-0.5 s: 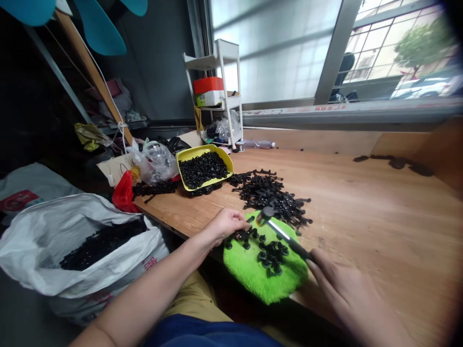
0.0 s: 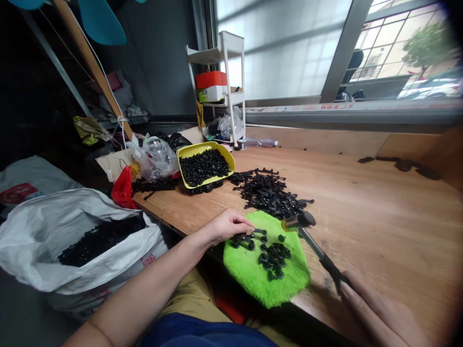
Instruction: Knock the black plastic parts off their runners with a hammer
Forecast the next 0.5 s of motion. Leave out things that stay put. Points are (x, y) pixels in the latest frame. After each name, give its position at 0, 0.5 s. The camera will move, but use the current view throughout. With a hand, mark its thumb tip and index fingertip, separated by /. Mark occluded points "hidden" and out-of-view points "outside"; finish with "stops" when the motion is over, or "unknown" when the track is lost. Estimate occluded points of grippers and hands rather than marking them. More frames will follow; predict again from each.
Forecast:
small hammer with yellow tip: (299, 243) (309, 247)

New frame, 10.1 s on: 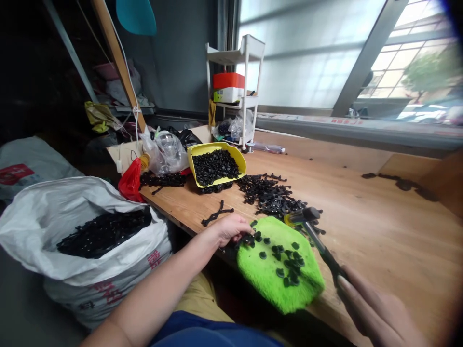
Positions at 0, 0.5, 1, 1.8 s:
small hammer with yellow tip: (318, 245) (328, 258) (322, 258) (311, 246)
black plastic runner: (247, 237) (264, 232) stops
left hand: (255, 233)/(245, 233) (270, 224)/(263, 225) stops
right hand: (349, 316)/(339, 277) (364, 327)/(354, 298) (357, 321)/(343, 291) (330, 287)/(323, 277)

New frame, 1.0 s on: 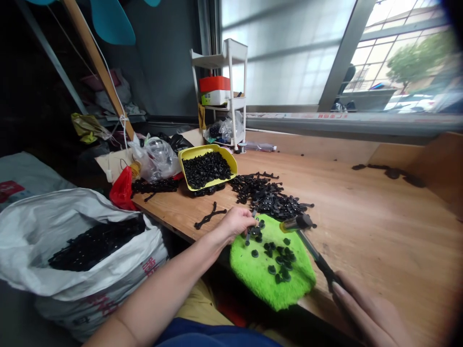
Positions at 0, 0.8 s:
small hammer with yellow tip: (313, 251) (300, 240)
right hand: (348, 311)/(334, 282) (319, 279)/(314, 270)

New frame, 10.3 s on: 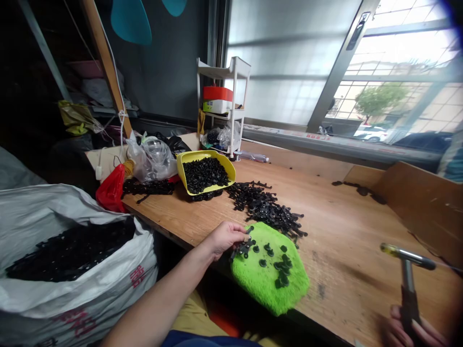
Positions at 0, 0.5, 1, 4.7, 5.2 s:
black plastic runner: (243, 246) (246, 248) (246, 250) (249, 244) (258, 250)
left hand: (252, 238)/(251, 238) (258, 240)/(253, 241) (259, 241)/(249, 241) (259, 238)/(254, 235) (265, 242)/(266, 241)

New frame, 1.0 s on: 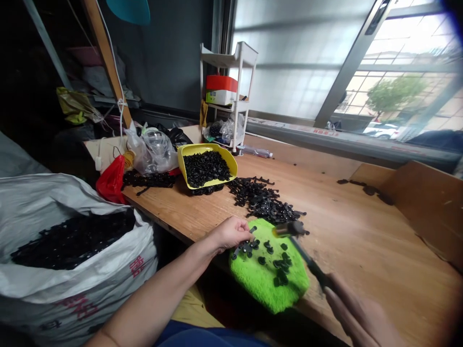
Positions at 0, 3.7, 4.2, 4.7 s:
black plastic runner: (245, 247) (249, 241) (257, 247) (260, 246)
left hand: (259, 238)/(249, 237) (259, 235)/(255, 232) (265, 239)/(266, 238) (266, 237)/(268, 236)

